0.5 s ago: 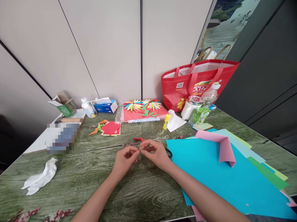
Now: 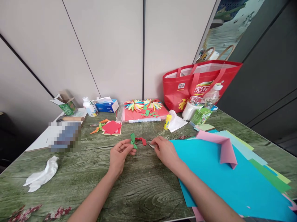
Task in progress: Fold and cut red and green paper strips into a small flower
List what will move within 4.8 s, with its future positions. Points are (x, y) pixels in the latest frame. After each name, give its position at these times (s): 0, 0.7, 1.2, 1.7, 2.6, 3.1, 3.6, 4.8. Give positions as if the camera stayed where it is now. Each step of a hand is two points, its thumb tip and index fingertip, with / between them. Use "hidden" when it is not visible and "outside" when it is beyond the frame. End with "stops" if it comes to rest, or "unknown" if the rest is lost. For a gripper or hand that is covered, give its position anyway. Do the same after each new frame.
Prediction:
folded green paper piece: (133, 141) (127, 138) (128, 138) (128, 138) (132, 141) (131, 141) (131, 140) (129, 140)
black-handled scissors: (155, 147) (153, 139) (155, 139) (145, 158) (144, 159) stops
right hand: (158, 148)/(152, 146) (154, 143)/(151, 134) (156, 137)/(149, 133) (141, 166)/(136, 153) (139, 168)/(140, 164) (139, 167)/(142, 165) (140, 166)/(145, 166) (137, 165)/(143, 166)

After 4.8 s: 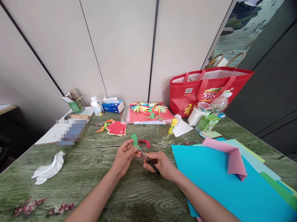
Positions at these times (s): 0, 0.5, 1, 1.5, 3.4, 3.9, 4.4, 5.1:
folded green paper piece: (135, 140) (134, 141) (132, 140) (134, 140) (142, 144) (145, 148) (148, 152) (146, 157)
black-handled scissors: (148, 160) (149, 160) (149, 160) (150, 159) hidden (153, 168) stops
left hand: (138, 148)/(136, 142) (138, 149)/(136, 143) (136, 149)/(135, 142) (137, 148)/(135, 141) (143, 150)/(141, 151) (143, 149)/(143, 150) (147, 158)/(145, 153) (149, 156)/(147, 159)

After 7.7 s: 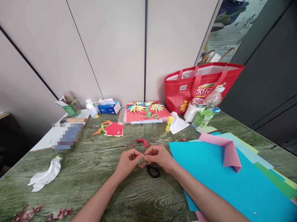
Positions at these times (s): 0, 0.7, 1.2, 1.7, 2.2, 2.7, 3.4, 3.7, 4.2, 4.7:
folded green paper piece: (142, 161) (141, 161) (141, 161) (142, 159) (141, 153) (142, 149) (139, 149) (127, 142) (126, 140) (124, 140)
black-handled scissors: (149, 167) (149, 167) (149, 167) (149, 167) (149, 167) (149, 167) (149, 167) (145, 162) (145, 157) (144, 154)
left hand: (146, 155)/(144, 160) (144, 154)/(143, 160) (145, 154)/(144, 160) (143, 153)/(143, 158) (137, 151)/(139, 155) (142, 154)/(138, 150) (140, 151)/(139, 154) (130, 144)/(129, 147) (130, 143)/(127, 144) (129, 143)/(124, 144)
right hand: (143, 158)/(145, 157) (144, 158)/(145, 156) (143, 159)/(146, 156) (143, 158)/(144, 155) (144, 153)/(143, 154) (142, 157)/(145, 153) (145, 156)/(142, 152) (149, 165)/(144, 165) (149, 165)/(145, 161) (152, 160)/(147, 159)

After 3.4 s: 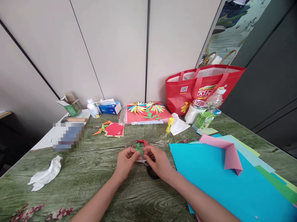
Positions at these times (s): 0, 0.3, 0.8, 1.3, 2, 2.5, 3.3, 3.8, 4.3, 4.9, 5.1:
folded green paper piece: (140, 150) (128, 142) (126, 141) (125, 141) (126, 140) (128, 140) (133, 144) stops
black-handled scissors: (149, 168) (145, 163) (145, 158) (144, 154) (151, 144) (148, 158) (145, 161) stops
left hand: (141, 152)/(139, 155) (130, 144)/(129, 148) (130, 143)/(127, 145) (129, 144)/(125, 144) (129, 144)/(127, 143) (131, 145)/(129, 145) (135, 148)/(134, 150) stops
right hand: (146, 157)/(143, 153) (149, 166)/(145, 166) (149, 166)/(145, 162) (152, 161)/(147, 160) (153, 149)/(150, 143) (145, 162)/(142, 151) (140, 171)/(139, 163) (140, 170)/(139, 164) (140, 169)/(141, 166) stops

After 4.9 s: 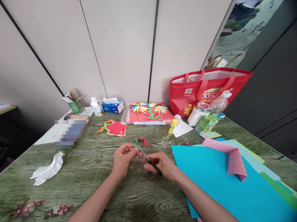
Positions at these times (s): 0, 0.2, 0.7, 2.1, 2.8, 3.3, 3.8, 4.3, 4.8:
folded green paper piece: (136, 143) (136, 143) (138, 144) (136, 143) (137, 144) (141, 146) (143, 151) hidden hidden
black-handled scissors: (149, 160) (149, 161) (150, 161) (151, 159) (145, 168) (143, 174) stops
left hand: (139, 149)/(135, 148) (139, 149)/(135, 148) (139, 149)/(136, 148) (138, 150)/(138, 144) (137, 148)/(134, 144) (142, 151)/(140, 139) (144, 154)/(143, 142) (134, 145)/(132, 147) (140, 152)/(136, 142)
right hand: (143, 167)/(144, 166) (143, 168)/(144, 166) (143, 167)/(144, 166) (145, 167)/(144, 163) (150, 174)/(142, 162) (148, 159)/(146, 161) (151, 149)/(150, 154) (149, 151)/(146, 146) (149, 147)/(148, 147)

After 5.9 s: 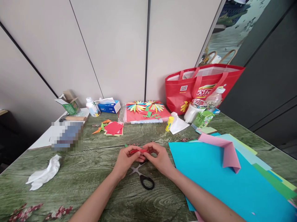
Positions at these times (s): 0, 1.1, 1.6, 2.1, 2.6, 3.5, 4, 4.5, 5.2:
folded red paper piece: (139, 151) (142, 149) (142, 153) (142, 155) (144, 153) (148, 159) (148, 158) (148, 158) (149, 161)
left hand: (143, 153)/(143, 151) (143, 154)/(139, 153) (145, 155)/(143, 154) (144, 152)/(143, 151) (144, 154)/(146, 152) (142, 156)/(143, 157) (145, 155)/(143, 157) (144, 155)/(144, 157) (146, 156)/(145, 161)
right hand: (144, 153)/(143, 150) (144, 153)/(145, 147) (144, 152)/(145, 149) (144, 153)/(143, 152) (146, 150)/(146, 148) (144, 154)/(145, 155) (145, 154)/(145, 156) (144, 154)/(144, 156) (144, 153)/(146, 159)

